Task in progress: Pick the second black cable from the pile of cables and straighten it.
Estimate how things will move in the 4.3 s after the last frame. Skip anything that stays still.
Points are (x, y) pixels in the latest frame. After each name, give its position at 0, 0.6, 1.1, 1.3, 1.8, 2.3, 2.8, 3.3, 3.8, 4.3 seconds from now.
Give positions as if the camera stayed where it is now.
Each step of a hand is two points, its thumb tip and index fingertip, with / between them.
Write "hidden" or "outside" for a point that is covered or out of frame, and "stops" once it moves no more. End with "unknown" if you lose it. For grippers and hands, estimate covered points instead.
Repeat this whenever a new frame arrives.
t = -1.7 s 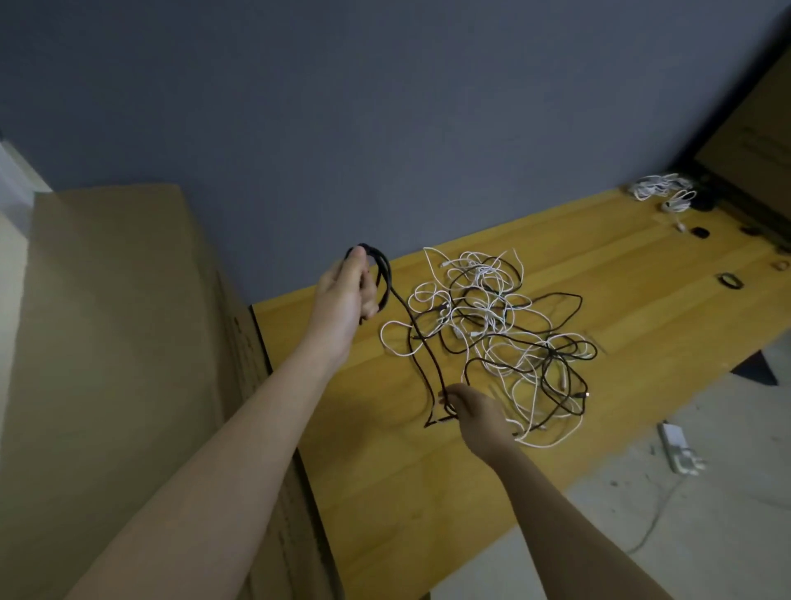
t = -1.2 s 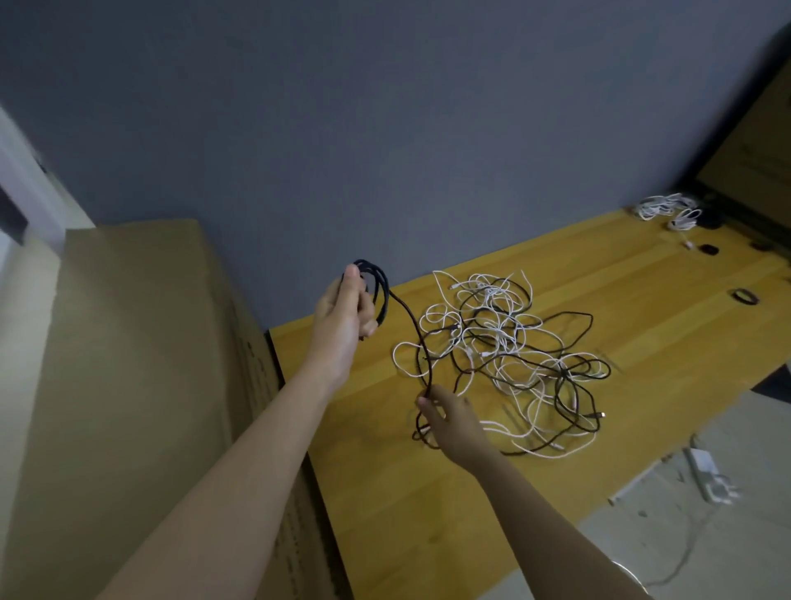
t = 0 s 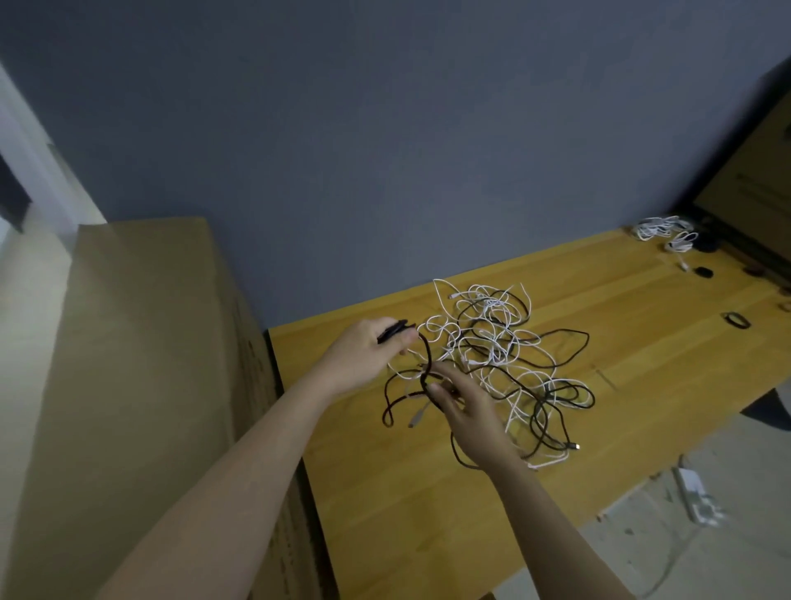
long black cable: (398, 332) (371, 299) (373, 308) (357, 299) (342, 287) (349, 289) (338, 284) (355, 286) (346, 292) (373, 315)
tangle of white and black cables: (504, 365) (492, 357) (499, 365) (497, 367) (484, 353) (482, 362) (480, 369) (490, 343) (473, 359) (499, 367)
left hand: (417, 328)/(405, 355) (378, 289)/(379, 317) (386, 299)/(383, 328) (370, 286)/(373, 309) (348, 270)/(355, 297) (356, 275)/(363, 302) (345, 273)/(353, 300) (365, 278)/(367, 310) (356, 280)/(362, 314) (351, 281)/(349, 319)
right hand: (429, 386)/(420, 371) (515, 383)/(503, 371) (407, 386)/(416, 368) (423, 388)/(445, 391) (470, 335)/(473, 334) (443, 348)/(449, 345) (462, 286)/(457, 270) (502, 177)/(487, 170) (465, 283)/(458, 286) (425, 356)/(419, 354)

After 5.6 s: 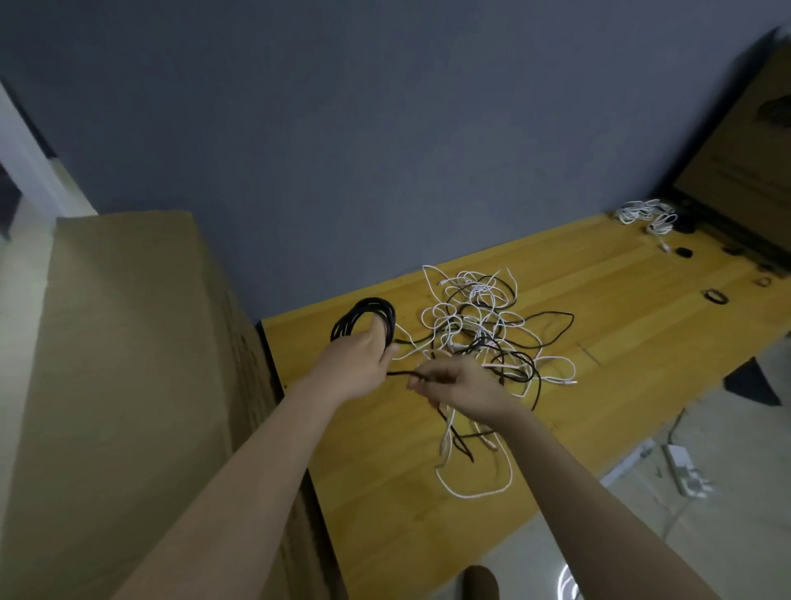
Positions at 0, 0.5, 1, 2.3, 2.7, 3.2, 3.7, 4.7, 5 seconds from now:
long black cable: (366, 319) (394, 350) (365, 305) (347, 290) (359, 305) (323, 276) (385, 307) (378, 315) (365, 289)
tangle of white and black cables: (484, 344) (484, 344) (484, 344) (451, 324) (454, 304) stops
left hand: (398, 342)/(383, 341) (413, 356)/(398, 379) (360, 279)/(368, 309) (364, 281)/(367, 309) (338, 254)/(349, 295) (360, 268)/(358, 297) (383, 279)/(380, 327) (373, 283)/(381, 306) (331, 252)/(347, 280)
right hand: (412, 385)/(409, 391) (433, 376)/(434, 373) (442, 393)/(443, 394) (430, 250)/(423, 265) (440, 325)/(441, 333) (377, 384)/(384, 388) (407, 275)/(410, 273) (392, 275)/(393, 313) (396, 305)/(386, 310)

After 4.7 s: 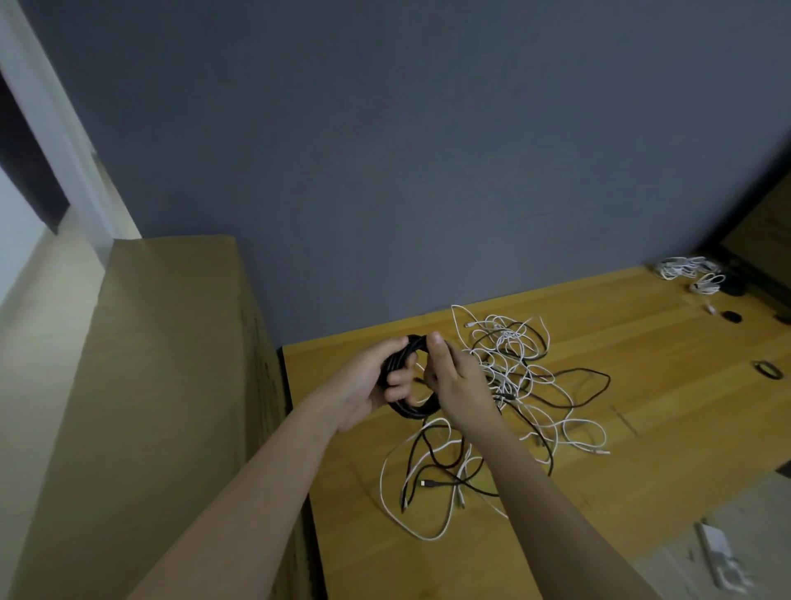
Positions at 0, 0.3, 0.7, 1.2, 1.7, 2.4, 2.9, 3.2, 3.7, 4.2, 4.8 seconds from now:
long black cable: (412, 375) (399, 343) (366, 317) (389, 341) (394, 367) (395, 354) (389, 351) (397, 353) (409, 348) (377, 345) (403, 387)
left hand: (410, 338)/(417, 366) (368, 301)/(383, 334) (360, 304)/(366, 319) (419, 362)/(402, 358) (446, 405)/(396, 388) (443, 384)/(408, 366) (428, 367)/(395, 372) (419, 351)/(393, 376) (395, 314)/(399, 347) (415, 365)/(398, 362) (449, 427)/(415, 394)
right hand: (432, 334)/(428, 373) (430, 363)/(418, 365) (427, 395)/(414, 398) (405, 422)/(402, 425) (487, 372)/(524, 383) (502, 316)/(495, 311) (494, 322)/(484, 323) (489, 325)/(471, 321) (434, 384)/(418, 396) (387, 440)/(386, 423) (483, 397)/(484, 370)

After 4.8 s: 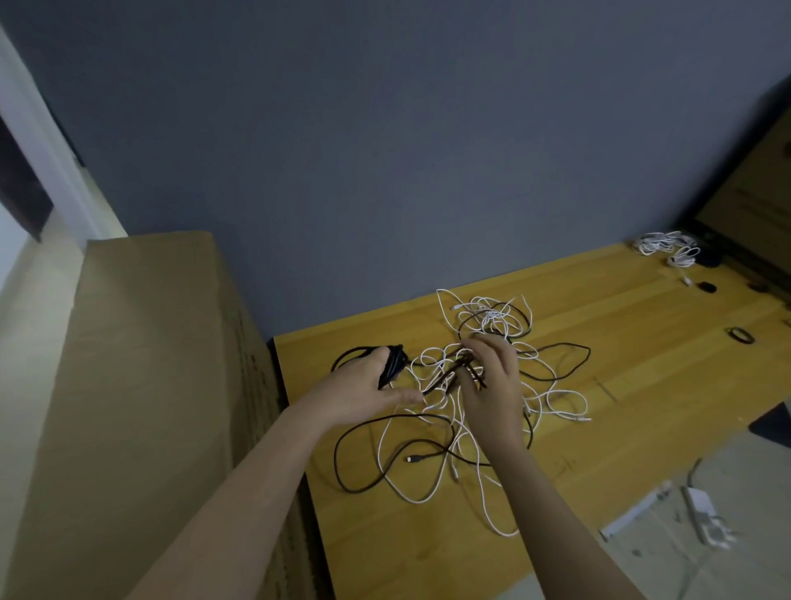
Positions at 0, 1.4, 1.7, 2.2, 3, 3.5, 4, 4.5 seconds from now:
long black cable: (386, 361) (377, 330) (368, 328) (360, 308) (341, 297) (375, 307) (341, 297) (345, 292)
left hand: (428, 393)/(398, 368) (398, 331)/(383, 351) (388, 325)/(374, 345) (379, 303)/(369, 325) (353, 291)/(349, 320) (388, 301)/(381, 324) (350, 285)/(335, 326) (355, 276)/(340, 314)
right hand: (462, 367)/(462, 341) (434, 332)/(458, 288) (410, 363)/(404, 367) (445, 299)/(472, 287) (459, 332)/(449, 246) (485, 207)/(486, 195) (468, 270)/(452, 263) (407, 380)/(386, 369)

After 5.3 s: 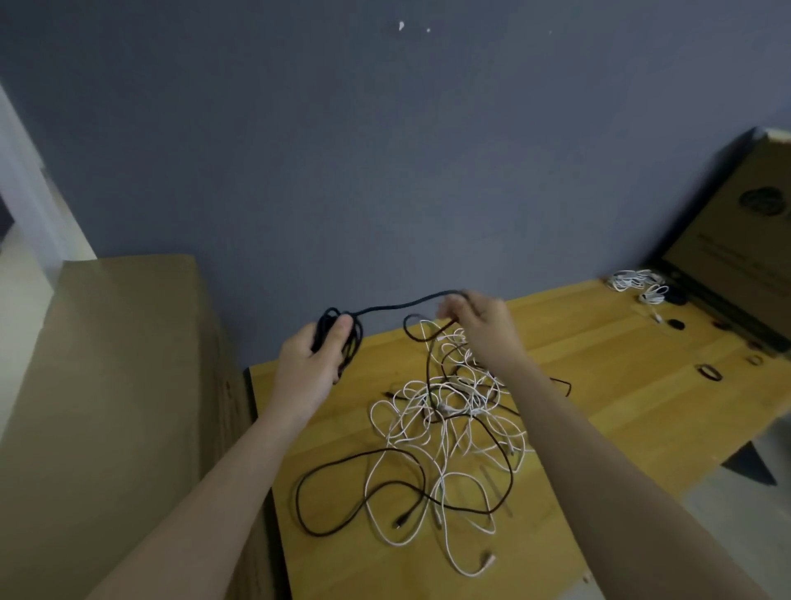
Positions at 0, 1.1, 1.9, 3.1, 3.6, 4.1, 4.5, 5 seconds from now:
long black cable: (337, 334) (344, 348) (423, 433) (381, 372) (400, 406) (417, 435) (402, 411) (404, 418)
left hand: (345, 313)/(333, 351) (354, 332)/(354, 345) (438, 415)/(414, 445) (406, 373)/(405, 385) (420, 383)/(421, 397) (427, 379)/(415, 437) (392, 346)/(387, 405) (392, 356)/(385, 405)
right hand: (449, 293)/(439, 315) (426, 434)/(413, 434) (438, 420)/(453, 415) (401, 491)/(397, 475) (418, 411)/(424, 409) (435, 390)/(431, 400) (419, 392)/(407, 391) (417, 393)/(412, 402)

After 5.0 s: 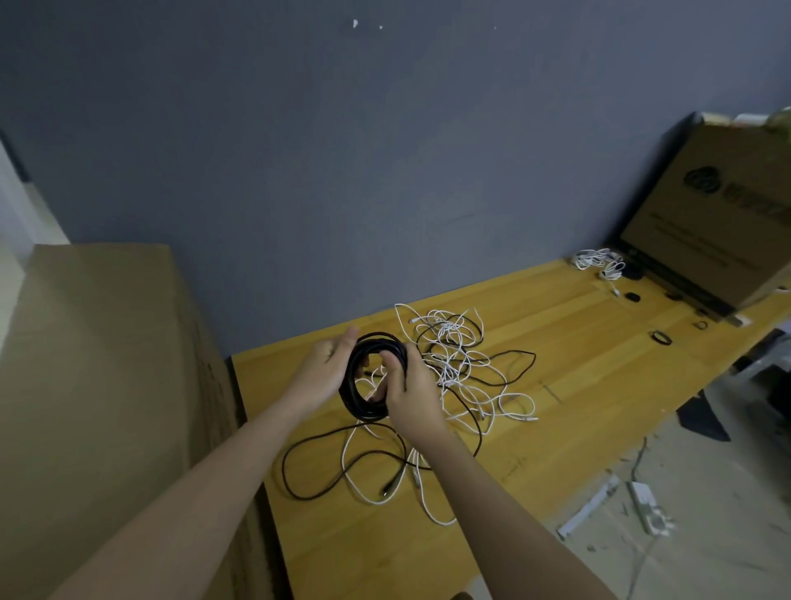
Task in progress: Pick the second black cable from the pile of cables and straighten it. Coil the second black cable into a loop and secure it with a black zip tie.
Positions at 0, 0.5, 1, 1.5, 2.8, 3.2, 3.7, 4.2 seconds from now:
long black cable: (373, 376) (435, 399) (593, 408) (692, 352) (704, 292) (703, 294) (681, 282) (674, 275)
small black cable tie: (672, 294) (672, 294) (672, 294) (672, 294) (672, 294) (670, 295) (663, 273) (655, 263)
left hand: (359, 320)/(357, 369) (408, 382)/(403, 367) (538, 380)/(526, 391) (620, 331)/(613, 339) (672, 290)/(668, 293) (662, 297)/(663, 295) (662, 273)/(659, 275) (650, 265)/(653, 270)
right hand: (384, 353)/(381, 363) (446, 376)/(442, 382) (605, 391)/(596, 397) (698, 337)/(693, 347) (704, 283)/(700, 288) (701, 286)/(702, 290) (683, 275)/(673, 278) (664, 269)/(649, 263)

